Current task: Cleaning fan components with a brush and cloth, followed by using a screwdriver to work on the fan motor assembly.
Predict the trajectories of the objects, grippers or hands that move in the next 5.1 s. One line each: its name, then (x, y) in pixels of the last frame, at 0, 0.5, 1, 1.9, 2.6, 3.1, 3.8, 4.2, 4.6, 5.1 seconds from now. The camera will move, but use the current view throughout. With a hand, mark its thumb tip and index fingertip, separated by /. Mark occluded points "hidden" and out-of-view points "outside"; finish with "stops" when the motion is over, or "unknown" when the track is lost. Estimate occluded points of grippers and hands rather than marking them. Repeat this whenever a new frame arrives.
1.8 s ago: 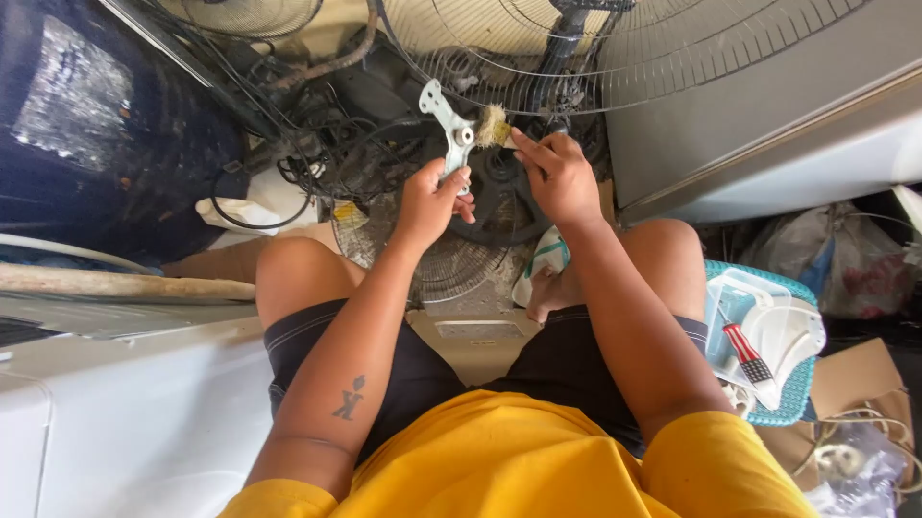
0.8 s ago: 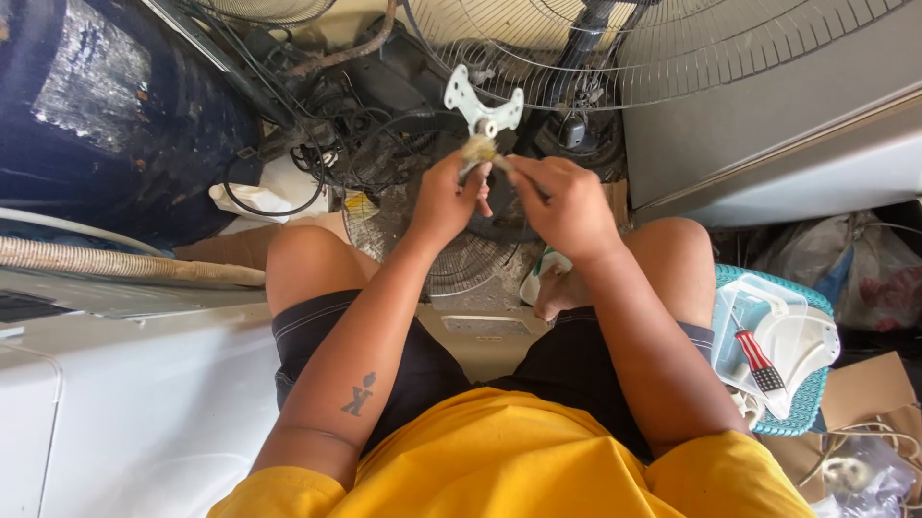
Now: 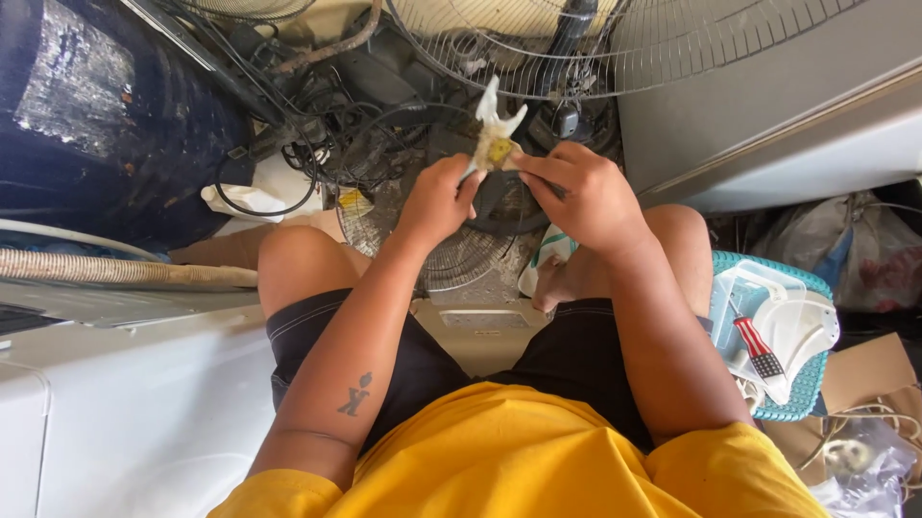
three-armed metal fan blade hub: (493, 129) (479, 131) (490, 142) (488, 146) (491, 147) (470, 137) (448, 121) (451, 123) (442, 116) (441, 116)
wooden-handled paintbrush: (503, 152) (501, 139) (547, 107) (543, 104) (505, 108) (564, 84) (491, 135) (526, 120) (496, 126) (536, 103)
left hand: (481, 175)/(472, 188) (476, 175)/(464, 183) (474, 187)/(463, 193) (472, 184)/(470, 189) (479, 185)/(481, 185) (462, 175)/(462, 176) (453, 160)/(455, 170) (451, 164)/(452, 177) (448, 156)/(451, 169) (446, 155)/(450, 166)
right hand: (529, 172)/(516, 158) (529, 162)/(522, 146) (569, 143)/(564, 124) (558, 130)/(549, 113) (540, 134)/(519, 109) (580, 113)/(577, 94) (522, 152)/(523, 142) (540, 148)/(539, 131) (517, 150)/(515, 129) (554, 137)/(557, 116)

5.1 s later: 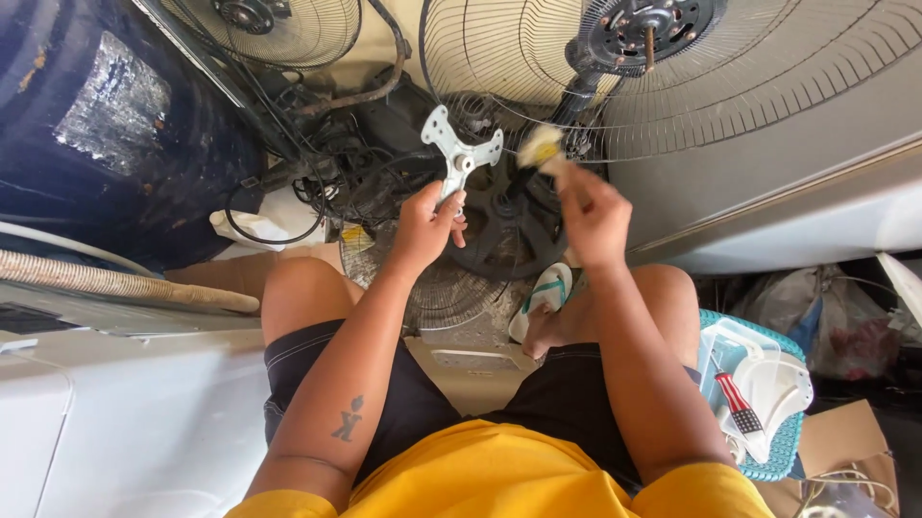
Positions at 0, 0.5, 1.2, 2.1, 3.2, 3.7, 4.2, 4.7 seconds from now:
three-armed metal fan blade hub: (461, 160) (474, 168) (470, 172) (481, 190) (468, 165) (465, 161) (476, 174) (480, 163)
wooden-handled paintbrush: (549, 155) (517, 167) (511, 172) (504, 189) (509, 181) (542, 174) (516, 174) (486, 200)
left hand: (462, 195)/(464, 205) (473, 203)/(474, 215) (460, 201)/(455, 219) (462, 214)/(461, 223) (466, 194)/(467, 211) (467, 194)/(471, 207) (494, 227)/(486, 217) (481, 211)/(475, 188)
right hand: (563, 187)/(567, 169) (533, 199)/(537, 177) (534, 205)/(533, 189) (544, 208)/(522, 199) (545, 200)/(539, 192) (566, 201)/(568, 199) (538, 199)/(539, 197) (507, 230)/(513, 225)

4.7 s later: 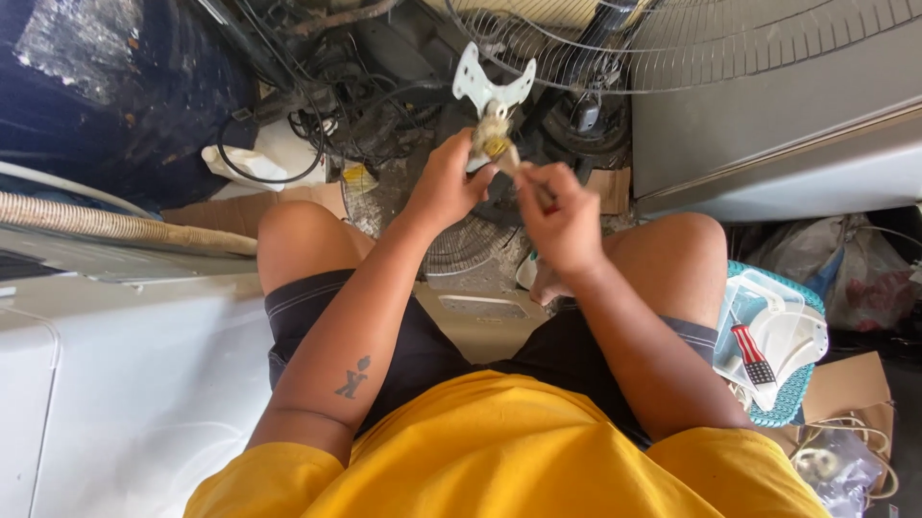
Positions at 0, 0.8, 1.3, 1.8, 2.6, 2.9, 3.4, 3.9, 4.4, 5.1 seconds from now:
three-armed metal fan blade hub: (493, 107) (523, 154) (521, 134) (489, 155) (503, 152) (522, 162) (529, 174) (501, 140) (491, 136) (497, 133)
wooden-handled paintbrush: (498, 148) (574, 112) (585, 107) (532, 149) (549, 134) (580, 112) (579, 118) (534, 166) (583, 129) (535, 148)
left hand: (492, 162)/(487, 135) (503, 200)/(503, 189) (519, 195)/(473, 169) (506, 169)/(494, 160) (510, 165)/(503, 169) (505, 202)/(488, 172) (508, 185)/(482, 205) (482, 168)/(476, 161) (474, 152)/(466, 165) (477, 150)/(460, 181)
right hand: (521, 182)/(527, 177) (578, 144)/(583, 141) (570, 139)/(588, 148) (528, 171)/(551, 172) (554, 166)/(563, 151) (576, 147)/(587, 132) (575, 150)/(583, 136) (578, 181)/(558, 155) (610, 164)/(605, 131) (556, 180)/(562, 164)

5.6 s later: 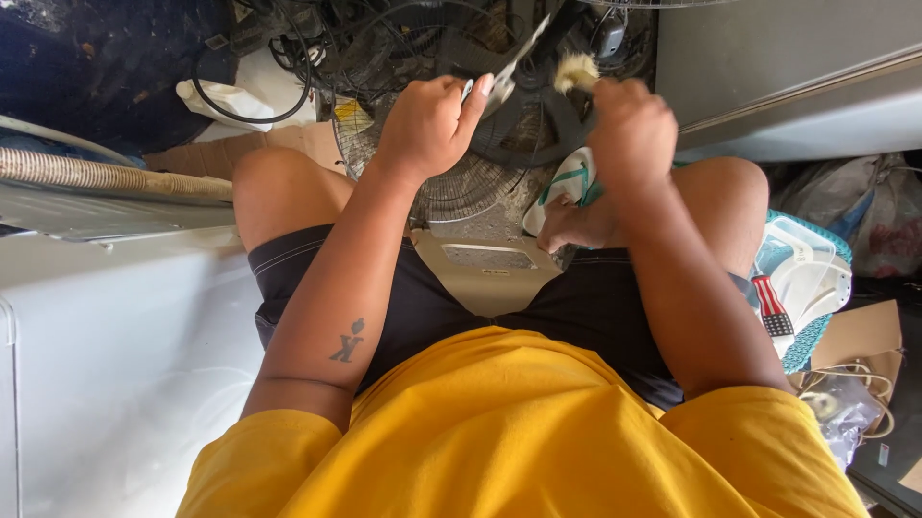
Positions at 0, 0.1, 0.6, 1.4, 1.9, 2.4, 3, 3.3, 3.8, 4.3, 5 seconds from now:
three-armed metal fan blade hub: (503, 79) (496, 76) (496, 68) (513, 60) (477, 46) (495, 47) (461, 28) (472, 50) (478, 55) (464, 35) (459, 36)
wooden-handled paintbrush: (585, 79) (591, 49) (591, 74) (526, 85) (580, 41) (562, 62) (540, 80) (508, 127) (490, 93) (515, 141) (490, 85)
left hand: (484, 83)/(460, 117) (478, 80)/(460, 110) (478, 72)/(454, 106) (483, 76)/(460, 117) (458, 60)/(441, 85) (473, 69)/(460, 85) (414, 36)/(439, 80) (434, 55)/(453, 89) (456, 59)/(447, 111) (432, 41)/(439, 94) (428, 46)/(439, 97)
right hand: (622, 102)/(606, 94) (629, 90)/(619, 78) (620, 100)/(623, 93) (555, 106)/(553, 86) (586, 81)/(593, 70) (564, 92)/(567, 74) (563, 110)/(559, 101) (537, 143)/(536, 152) (513, 122)/(523, 119) (544, 218)/(551, 182) (511, 113)/(517, 94)

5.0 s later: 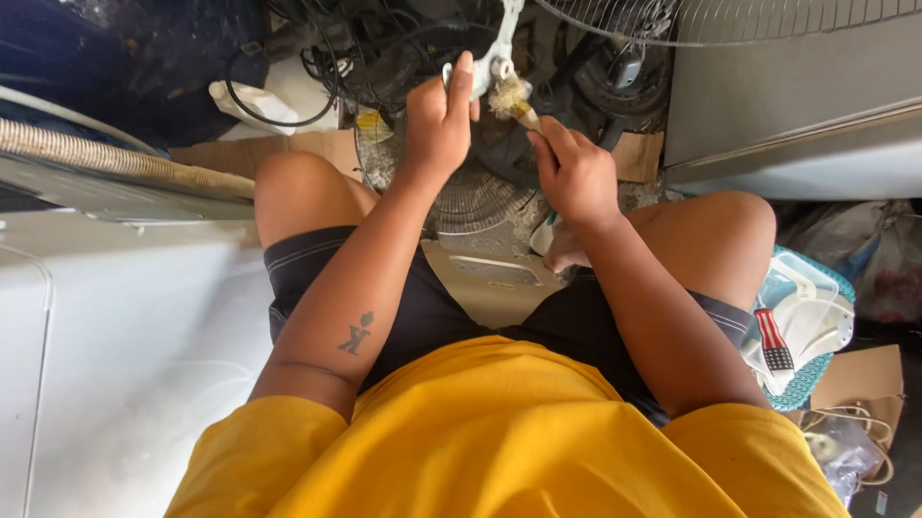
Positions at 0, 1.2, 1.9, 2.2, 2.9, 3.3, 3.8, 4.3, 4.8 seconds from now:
three-armed metal fan blade hub: (497, 63) (524, 87) (521, 102) (527, 101) outside (543, 1) (549, 18) (596, 66) (604, 49)
wooden-handled paintbrush: (520, 109) (601, 74) (551, 121) (590, 82) (609, 61) (567, 56) (559, 55) (686, 23) (710, 37)
left hand: (468, 70)/(472, 117) (501, 89)/(476, 123) (506, 100)/(481, 137) (514, 91)/(486, 134) (446, 2)/(480, 55) (500, 30)/(525, 59) (535, 62)/(515, 71) (581, 115)/(553, 98) (547, 130)/(506, 29)
right hand: (537, 137)/(544, 120) (616, 96)/(618, 103) (572, 131)/(571, 116) (602, 106)/(598, 95) (624, 88)/(638, 70) (578, 86)/(589, 62) (571, 88)/(583, 64) (686, 59)/(657, 85) (676, 67)/(662, 75)

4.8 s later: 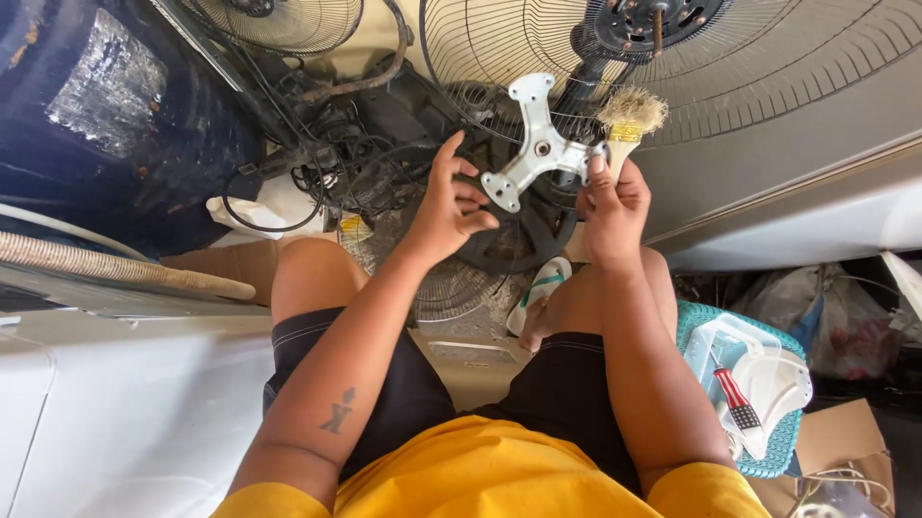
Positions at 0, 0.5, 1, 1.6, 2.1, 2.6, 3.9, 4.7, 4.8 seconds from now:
three-armed metal fan blade hub: (542, 148) (505, 158) (470, 149) (506, 147) (497, 148) (484, 149) (461, 139) (469, 147) (472, 143)
wooden-handled paintbrush: (624, 135) (580, 149) (533, 163) (500, 174) (541, 142) (536, 154) (518, 154) (513, 176) (537, 180)
left hand: (502, 216)/(460, 138) (485, 185)/(481, 148) (461, 172)/(467, 167) (491, 185)/(490, 167) (475, 177)/(479, 166) (468, 177)/(473, 173) (443, 161)/(447, 161) (450, 165)/(454, 168) (450, 161)/(455, 165)
right hand: (602, 159)/(593, 165) (562, 168)/(552, 178) (553, 177)/(553, 174) (510, 188)/(523, 182) (561, 158)/(562, 153) (552, 172)/(562, 165) (528, 176)/(532, 168) (524, 193)/(527, 185) (545, 194)/(548, 191)

